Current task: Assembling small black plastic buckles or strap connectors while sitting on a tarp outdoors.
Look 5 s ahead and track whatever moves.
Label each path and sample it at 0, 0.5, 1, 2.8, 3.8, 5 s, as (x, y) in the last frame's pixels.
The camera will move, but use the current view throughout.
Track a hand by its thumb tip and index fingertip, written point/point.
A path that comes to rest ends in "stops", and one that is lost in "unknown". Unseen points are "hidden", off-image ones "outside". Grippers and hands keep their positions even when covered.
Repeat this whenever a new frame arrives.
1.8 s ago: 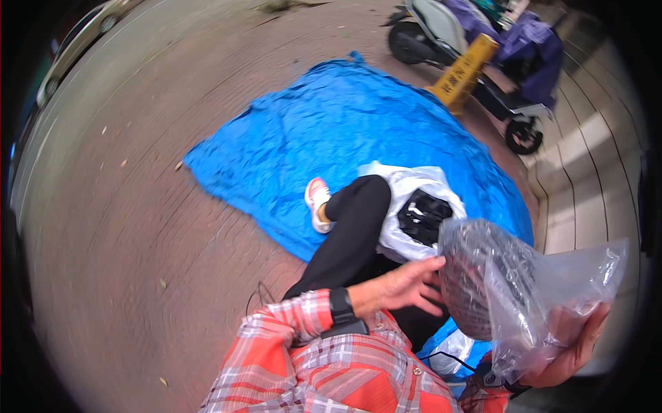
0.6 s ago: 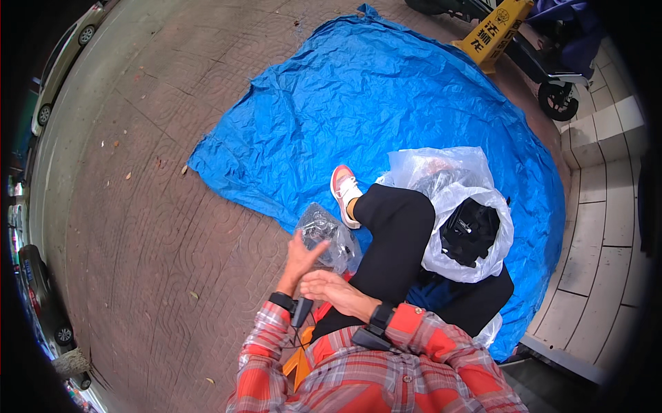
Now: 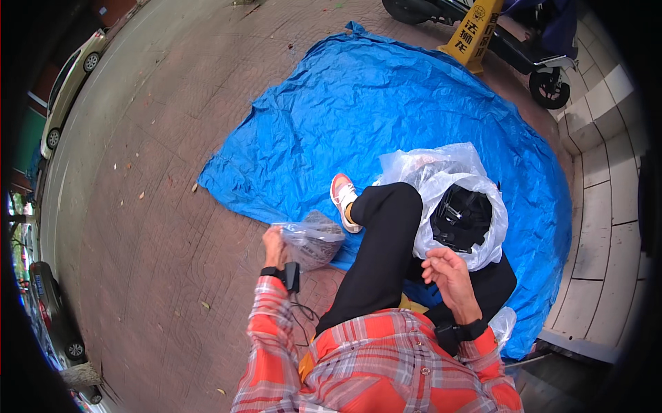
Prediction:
clear plastic bag of metal rings: (312, 242) (315, 231) (320, 234) (329, 246) stops
handful of small dark metal rings: hidden hidden hidden hidden (301, 268) (429, 283)
short black strap: hidden hidden hidden hidden (475, 250) (447, 300)
left hand: (281, 226)/(286, 227) (288, 228)/(283, 222) (328, 233)/(326, 232) (311, 233)/(314, 236) (303, 253)/(308, 257) (444, 285)/(449, 280)

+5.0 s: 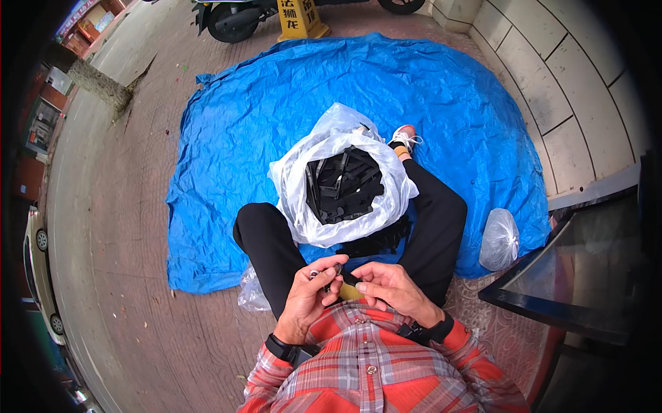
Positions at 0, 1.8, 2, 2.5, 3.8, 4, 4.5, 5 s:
handful of small dark metal rings: (318, 277) (325, 288) stops
short black strap: (351, 279) (337, 285) (343, 277) (355, 266) (355, 277) (356, 276) stops
left hand: (333, 269)/(342, 260) (350, 282)/(343, 276) (349, 280)/(342, 274) (348, 281)/(341, 273) (342, 283)/(343, 285) (346, 286)/(348, 280) (346, 280)/(349, 275) (348, 279)/(350, 275)
right hand: (362, 286)/(353, 278) (338, 293)/(348, 279) (344, 280)/(347, 270) (354, 261)/(352, 270) (351, 276)/(358, 280) (351, 277)/(356, 280) (358, 266)/(355, 274) (361, 266)/(357, 277)

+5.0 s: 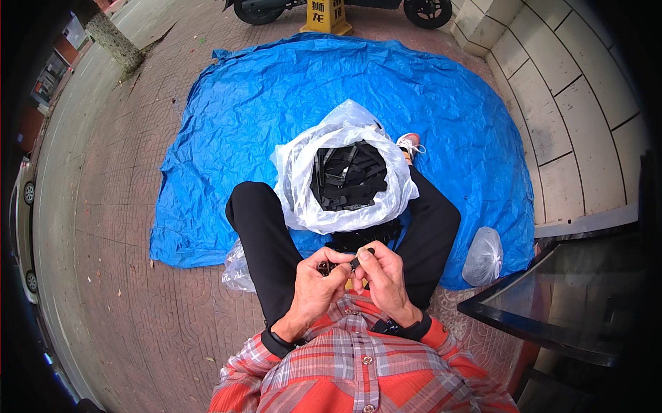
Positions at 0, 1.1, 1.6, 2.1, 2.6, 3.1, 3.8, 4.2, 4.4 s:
handful of small dark metal rings: (325, 268) (318, 278) (320, 268) (315, 263) (322, 264) (325, 269) (336, 275) (348, 280) (330, 272)
short black strap: (360, 259) (336, 267) (355, 266) (345, 247) (342, 260) (343, 264) (349, 271) (384, 298) (400, 246)
left hand: (348, 264)/(351, 260) (334, 262)/(345, 250) (344, 264)/(351, 254) (338, 260)/(344, 243) (345, 268)/(344, 254) (349, 273)/(348, 258) (357, 279)/(360, 265) (369, 280)/(375, 275) (330, 253)/(344, 258)
right hand: (364, 252)/(357, 263) (360, 282)/(351, 262) (350, 267)/(360, 258) (362, 258)/(353, 256) (357, 255)/(349, 257) (360, 266)/(365, 255) (356, 269)/(362, 275) (376, 284)/(371, 286) (399, 235)/(400, 235)

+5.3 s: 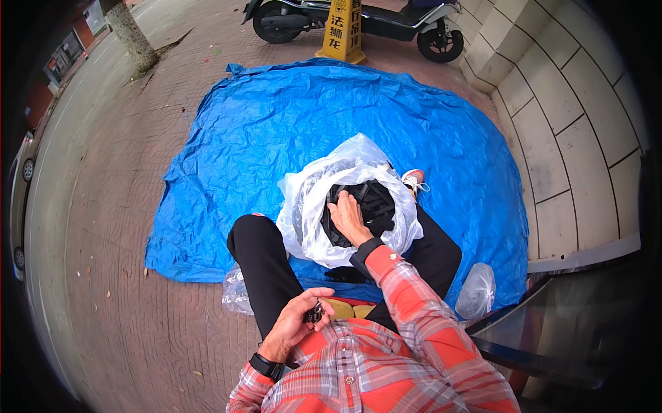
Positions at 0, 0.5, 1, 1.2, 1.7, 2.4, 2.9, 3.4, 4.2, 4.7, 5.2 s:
handful of small dark metal rings: (313, 313) (324, 294) (330, 300) (333, 305) (329, 297) (319, 287) (329, 301) (328, 312) (330, 304) stops
short black strap: hidden (365, 230) (362, 281) (363, 279) (352, 275) (365, 289) (355, 303) (345, 309) (356, 291) (365, 293) (367, 293)
left hand: (315, 296)/(329, 295) (330, 279)/(339, 274) (337, 286)/(343, 278) (342, 291)/(348, 282) (346, 293)/(351, 287) (335, 287)/(337, 274) (354, 309)/(353, 294) (357, 312)/(356, 303) (349, 299)/(345, 291) (349, 297)/(349, 293) (351, 298)/(352, 296)
right hand: (330, 205)/(338, 198) (373, 251)/(372, 231) (372, 297)/(366, 277) (361, 291)/(359, 272) (355, 288)/(360, 279) (370, 298)/(357, 282) (364, 304)/(354, 299) (363, 309)/(361, 321) (351, 293)/(354, 292) (364, 289)/(359, 297) (366, 290)/(362, 299)

